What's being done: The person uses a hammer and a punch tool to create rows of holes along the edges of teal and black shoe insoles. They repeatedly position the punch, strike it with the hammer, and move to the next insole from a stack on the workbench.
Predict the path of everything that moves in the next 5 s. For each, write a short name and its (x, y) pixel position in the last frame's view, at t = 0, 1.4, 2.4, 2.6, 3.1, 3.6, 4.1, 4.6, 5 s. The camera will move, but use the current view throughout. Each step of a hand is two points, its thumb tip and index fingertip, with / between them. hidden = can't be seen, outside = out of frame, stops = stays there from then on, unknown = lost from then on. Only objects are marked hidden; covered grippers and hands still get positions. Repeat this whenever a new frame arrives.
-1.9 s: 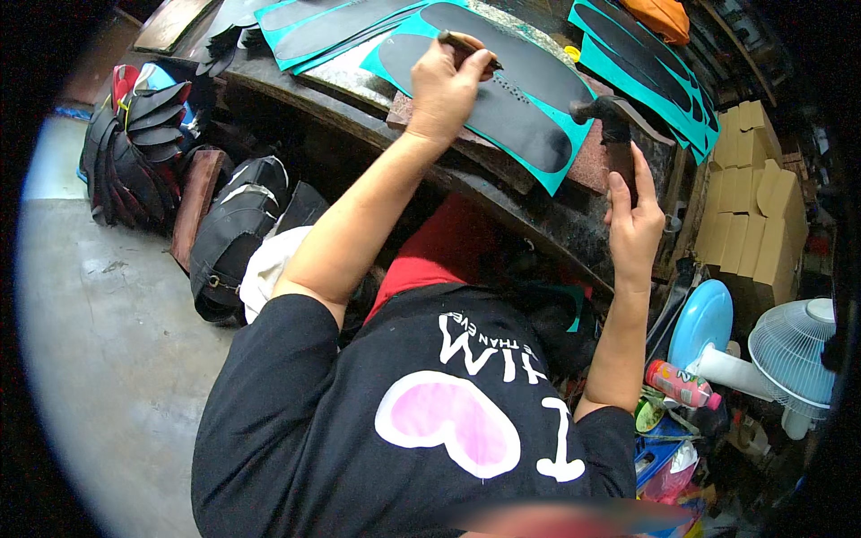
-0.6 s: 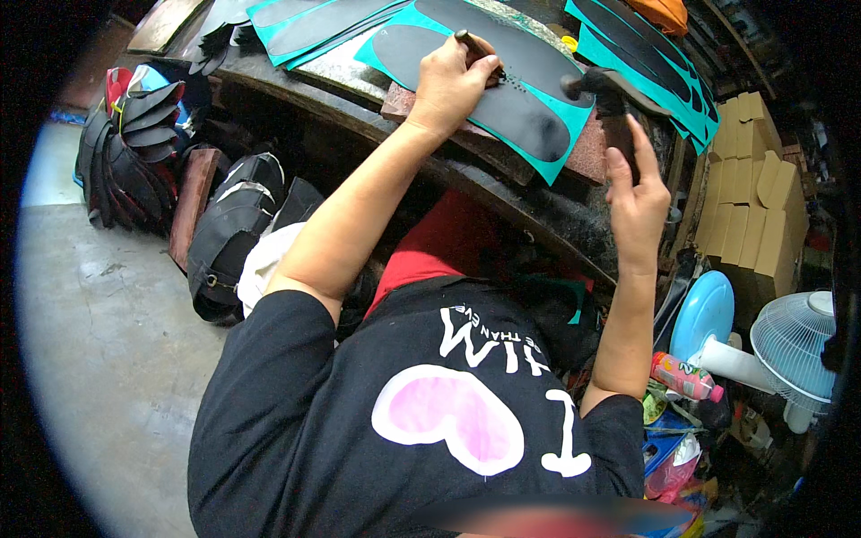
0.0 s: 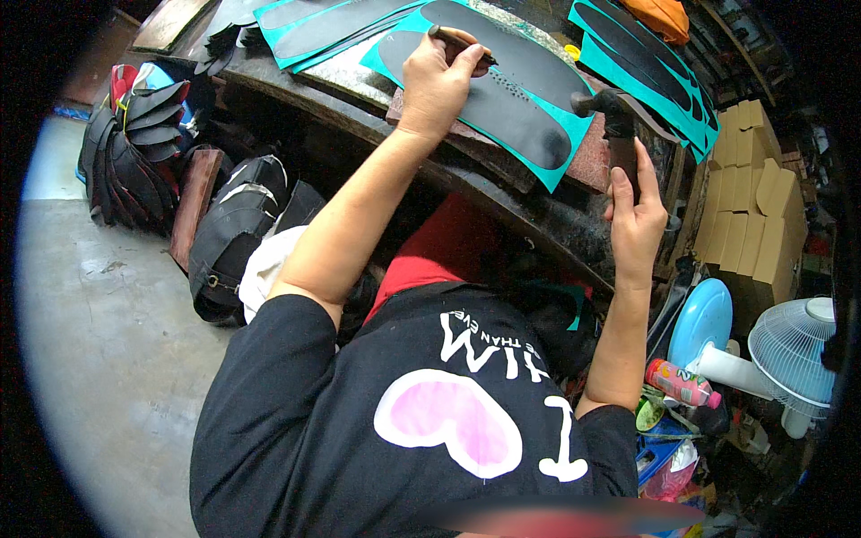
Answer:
claw hammer with taped wooden handle: (620, 141) (620, 151) (645, 182) (631, 180) (629, 175) (636, 186) stops
metal hole punch: (461, 46) (466, 47) (398, 30) (387, 17) (276, 44) (456, 43) (429, 32) (396, 52) (395, 52)
teal sheet with two black insoles: (487, 86) (487, 86) (491, 83) (483, 68) (354, 10) (338, 14) stops
teal sheet with two black insoles: (635, 63) (635, 63) (635, 63) (635, 63) (635, 63) (638, 50) (665, 31) (503, 103) (503, 113)
left hand: (485, 51)/(479, 48) (484, 53)/(478, 48) (414, 27)/(409, 27) (396, 17)/(392, 17) (290, 36)/(285, 41) (468, 50)/(465, 45) (441, 30)/(436, 26) (403, 47)/(406, 46) (406, 50)/(406, 48)
right hand: (612, 166)/(631, 135) (612, 180)/(625, 152) (639, 206)/(652, 178) (629, 203)/(641, 175) (629, 203)/(640, 175) (646, 81)/(653, 53) (682, 56)/(676, 38) (535, 188)/(521, 160) (608, 199)/(615, 176)

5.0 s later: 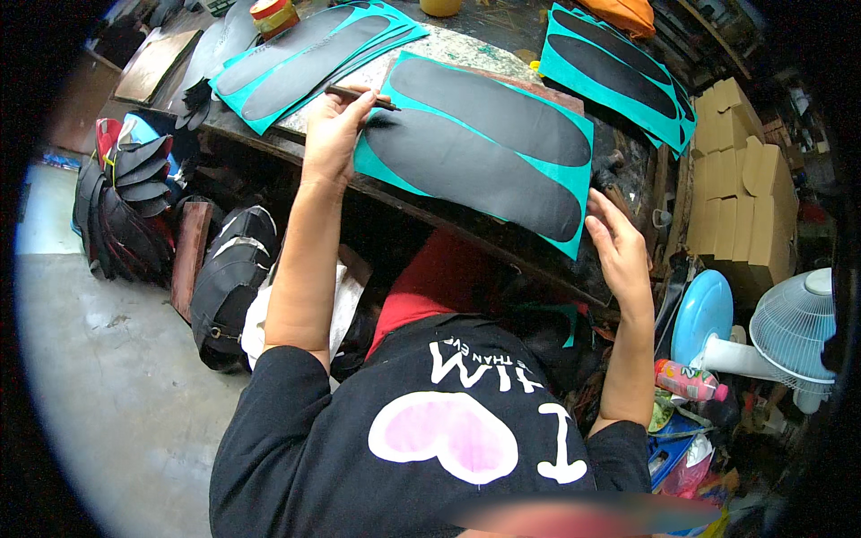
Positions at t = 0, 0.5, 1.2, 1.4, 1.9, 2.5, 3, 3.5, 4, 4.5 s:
claw hammer with taped wooden handle: (616, 199) (616, 199) (617, 152) (603, 123) (599, 93) (605, 135) (544, 129) (544, 140) stops
metal hole punch: (361, 97) (361, 75) (395, 88) (387, 81) (390, 72) (413, 82) (386, 73) (379, 72) (373, 83) (383, 87)
teal sheet with two black insoles: (474, 145) (480, 134) (489, 142) (490, 135) (482, 139) (493, 155) (475, 154) stops
black sandal: hidden hidden hidden hidden hidden hidden (740, 401) (717, 397) (760, 482) hidden
left hand: (371, 93)/(371, 91) (376, 74)/(374, 70) (408, 84)/(404, 82) (399, 78)/(395, 75) (400, 69)/(397, 67) (426, 77)/(421, 73) (396, 71)/(394, 68) (390, 70)/(389, 65) (380, 80)/(380, 75) (396, 84)/(393, 81)
right hand: (588, 217)/(593, 191) (609, 214)/(616, 192) (595, 179)/(604, 172) (593, 150)/(606, 131) (582, 111)/(585, 99) (589, 153)/(604, 142) (567, 171)/(583, 143) (731, 400)/(742, 406) (751, 495)/(740, 512) (742, 467)/(745, 478)

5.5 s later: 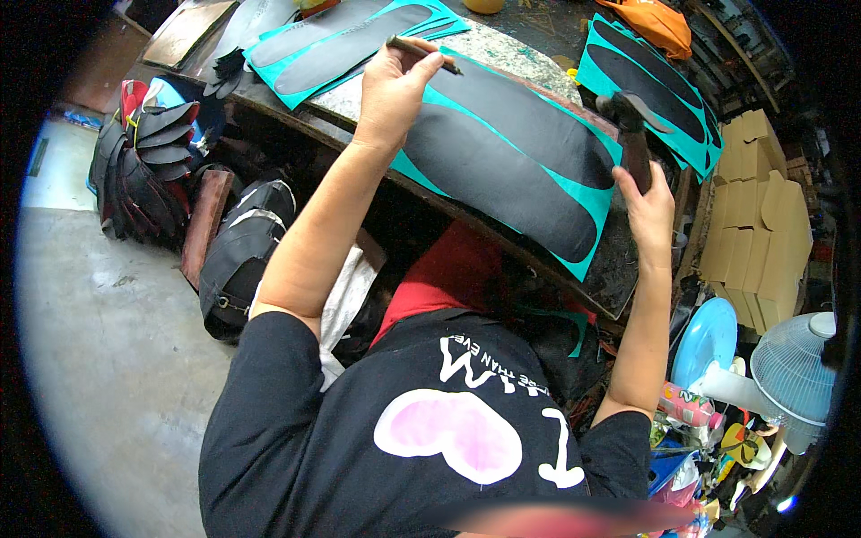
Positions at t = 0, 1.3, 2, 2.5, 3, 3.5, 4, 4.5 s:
claw hammer with taped wooden handle: (632, 141) (590, 56) (623, 61) (583, 83) (641, 75) (653, 86) (667, 94) (700, 104)
metal hole punch: (424, 55) (507, 50) (489, 48) (522, 59) (511, 53) (520, 57) (523, 59) (532, 64)
left hand: (439, 58)/(433, 53) (501, 59)/(494, 50) (499, 54)/(494, 49) (514, 64)/(509, 57) (519, 65)/(510, 55) (525, 65)/(518, 57) (533, 69)/(528, 61) (543, 73)/(535, 65)
right hand: (612, 168)/(630, 165) (585, 90)/(611, 42) (611, 105)/(644, 58) (584, 115)/(599, 71) (618, 109)/(646, 63) (628, 120)/(659, 79) (633, 127)/(666, 86) (662, 134)/(700, 99)

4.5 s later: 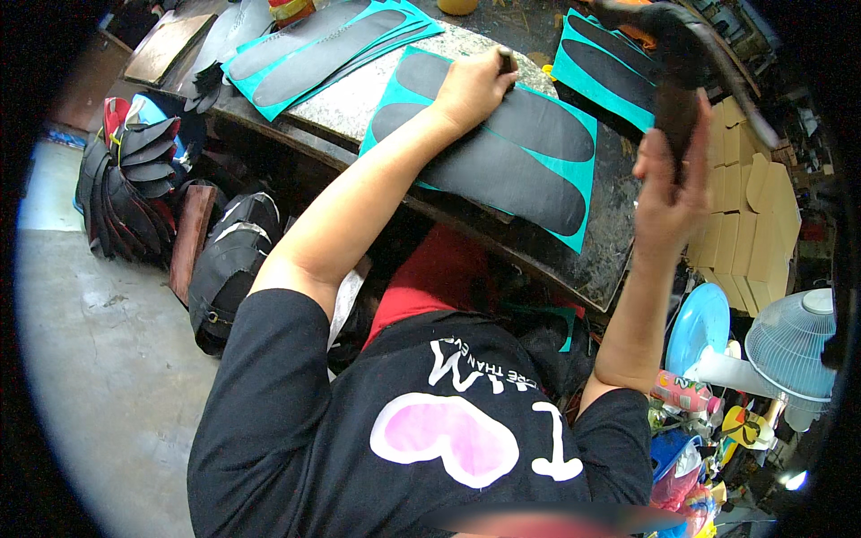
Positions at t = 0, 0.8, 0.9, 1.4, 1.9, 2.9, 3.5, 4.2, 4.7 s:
claw hammer with taped wooden handle: (677, 94) (605, 65) (641, 50) (628, 67) (620, 75) (622, 95) (602, 121) (583, 92) (578, 94)
metal hole punch: (506, 65) (446, 52) (452, 49) (460, 50) (469, 51) (486, 58) (441, 35) (453, 50) (463, 49)
left hand: (517, 73)/(509, 65) (460, 53)/(454, 51) (467, 57)/(459, 49) (474, 55)/(466, 51) (482, 55)/(474, 51) (501, 61)/(496, 57) (455, 38)/(451, 37) (470, 49)/(464, 50) (484, 55)/(477, 50)
right hand: (638, 127)/(676, 89) (605, 113)/(622, 72) (613, 97)/(638, 53) (621, 111)/(644, 72) (618, 116)/(641, 78) (618, 127)/(638, 91) (603, 144)/(618, 114) (585, 115)/(599, 81) (577, 114)/(591, 81)

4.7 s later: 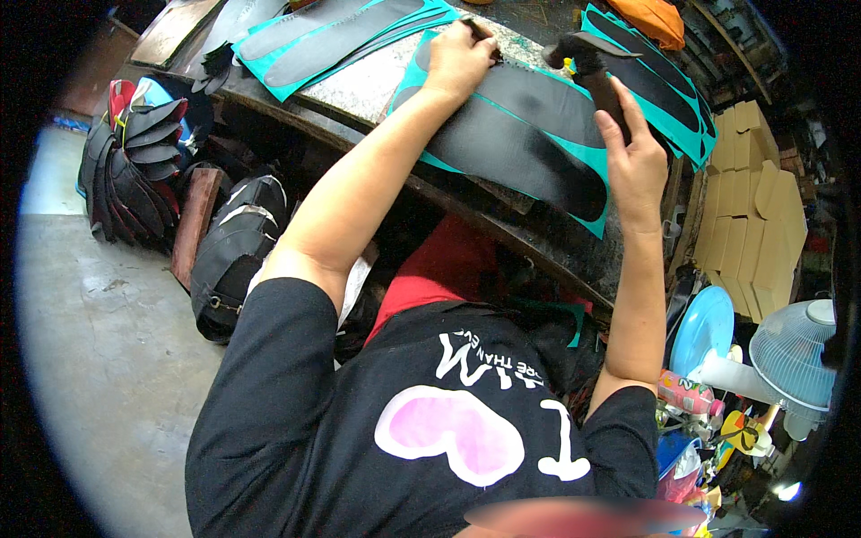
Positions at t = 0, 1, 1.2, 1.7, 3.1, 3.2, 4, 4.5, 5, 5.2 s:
claw hammer with taped wooden handle: (600, 89) (610, 102) (619, 110) (605, 69) (591, 82) (599, 98) (606, 88) (597, 91) (665, 74) (609, 95)
metal hole punch: (482, 38) (477, 25) (458, 19) (514, 42) (522, 50) (480, 29) (481, 36) (486, 36) (505, 41) (493, 36)
left hand: (504, 44)/(496, 39) (500, 30)/(494, 26) (476, 20)/(472, 19) (513, 53)/(507, 44) (523, 55)/(514, 47) (499, 32)/(487, 33) (501, 35)/(493, 38) (502, 36)/(493, 33) (515, 54)/(506, 44) (501, 37)/(492, 31)
right hand: (598, 108)/(613, 77) (607, 127)/(623, 96) (617, 136)/(630, 108) (598, 96)/(623, 55) (590, 105)/(606, 71) (600, 120)/(616, 94) (606, 107)/(622, 78) (595, 116)/(610, 85) (634, 99)/(665, 62) (603, 117)/(619, 98)

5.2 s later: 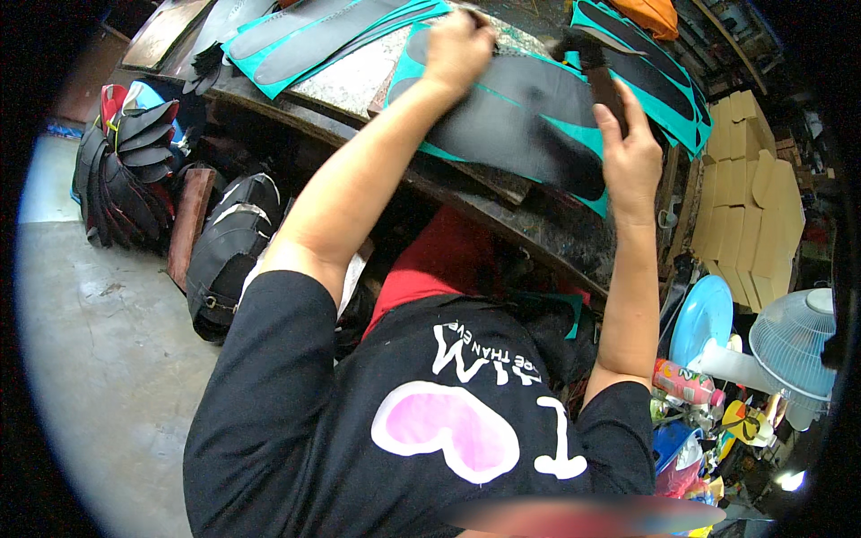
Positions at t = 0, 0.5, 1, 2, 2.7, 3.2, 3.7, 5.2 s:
claw hammer with taped wooden handle: (601, 83) (619, 157) (627, 129) (678, 133) (657, 151) (697, 180) (684, 176) (615, 179)
metal hole punch: (483, 27) (406, 47) (386, 41) (465, 72) (496, 82) (493, 82) (502, 85) (537, 104)
teal sheet with two black insoles: (503, 101) (495, 121) (495, 118) (472, 103) stops
left hand: (491, 28)/(482, 23) (418, 46)/(419, 47) (401, 43)/(399, 37) (483, 82)/(472, 73) (505, 95)/(491, 84) (508, 95)/(499, 85) (518, 98)/(508, 89) (543, 105)/(543, 103)
right hand: (596, 105)/(612, 86) (613, 183)/(608, 177) (620, 153)/(628, 146) (655, 170)/(693, 128) (627, 178)/(666, 133) (659, 202)/(697, 162) (653, 204)/(686, 167) (612, 206)/(628, 178)

